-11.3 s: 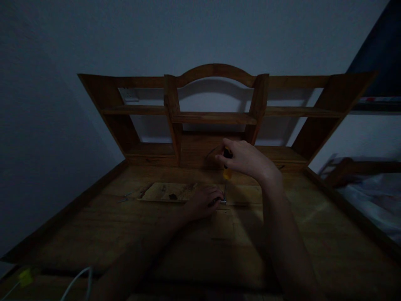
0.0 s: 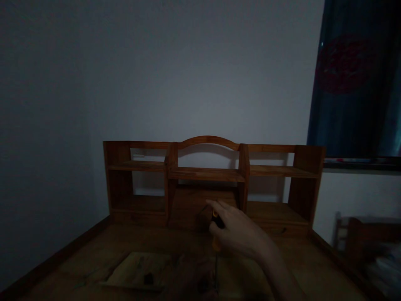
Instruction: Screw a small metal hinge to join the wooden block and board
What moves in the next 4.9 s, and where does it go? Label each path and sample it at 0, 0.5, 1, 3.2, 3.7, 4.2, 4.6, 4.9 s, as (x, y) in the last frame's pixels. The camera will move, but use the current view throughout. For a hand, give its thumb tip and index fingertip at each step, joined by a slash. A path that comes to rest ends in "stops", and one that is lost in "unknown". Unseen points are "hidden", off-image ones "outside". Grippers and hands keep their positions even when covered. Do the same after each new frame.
yellow and black screwdriver: (217, 244) (218, 244) (218, 244) (219, 235) (218, 239) (218, 239) (220, 240) (220, 242)
right hand: (213, 222)/(207, 203) (215, 218)/(208, 205) (214, 215)/(213, 213) unknown

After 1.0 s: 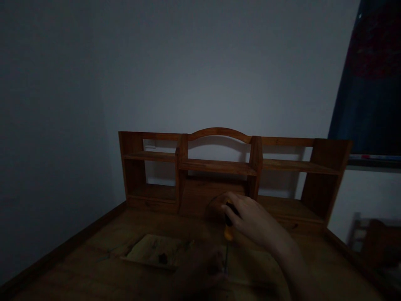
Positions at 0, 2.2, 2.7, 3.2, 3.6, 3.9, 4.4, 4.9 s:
left hand: (222, 275)/(220, 257) (220, 265)/(232, 243) (220, 264)/(232, 242) (225, 273)/(224, 234) (223, 278)/(220, 263) stops

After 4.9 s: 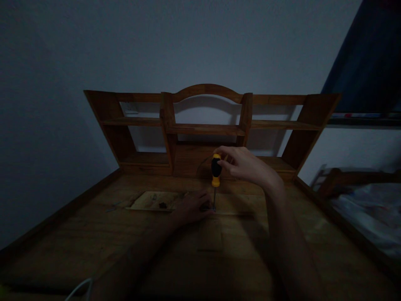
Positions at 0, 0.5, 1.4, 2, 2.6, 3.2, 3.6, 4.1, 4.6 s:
right hand: (220, 162)/(214, 157) (214, 160)/(218, 159) (212, 159)/(215, 161) (213, 158)/(218, 160) (209, 159)/(219, 162) (206, 161)/(219, 164) (214, 160)/(211, 160) (214, 163)/(207, 157) (217, 163)/(214, 159)

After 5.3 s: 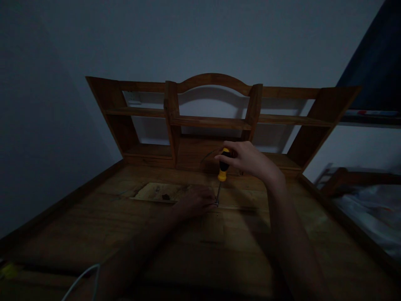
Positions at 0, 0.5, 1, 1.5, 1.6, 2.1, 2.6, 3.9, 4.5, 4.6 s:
right hand: (217, 157)/(222, 157) (220, 157)/(218, 151) (222, 155)/(219, 149) (221, 155)/(220, 150) (218, 155)/(221, 152) (217, 154)/(217, 150) (217, 152)/(215, 146) (219, 152)/(222, 152) (221, 155)/(218, 150) (222, 156)/(217, 148)

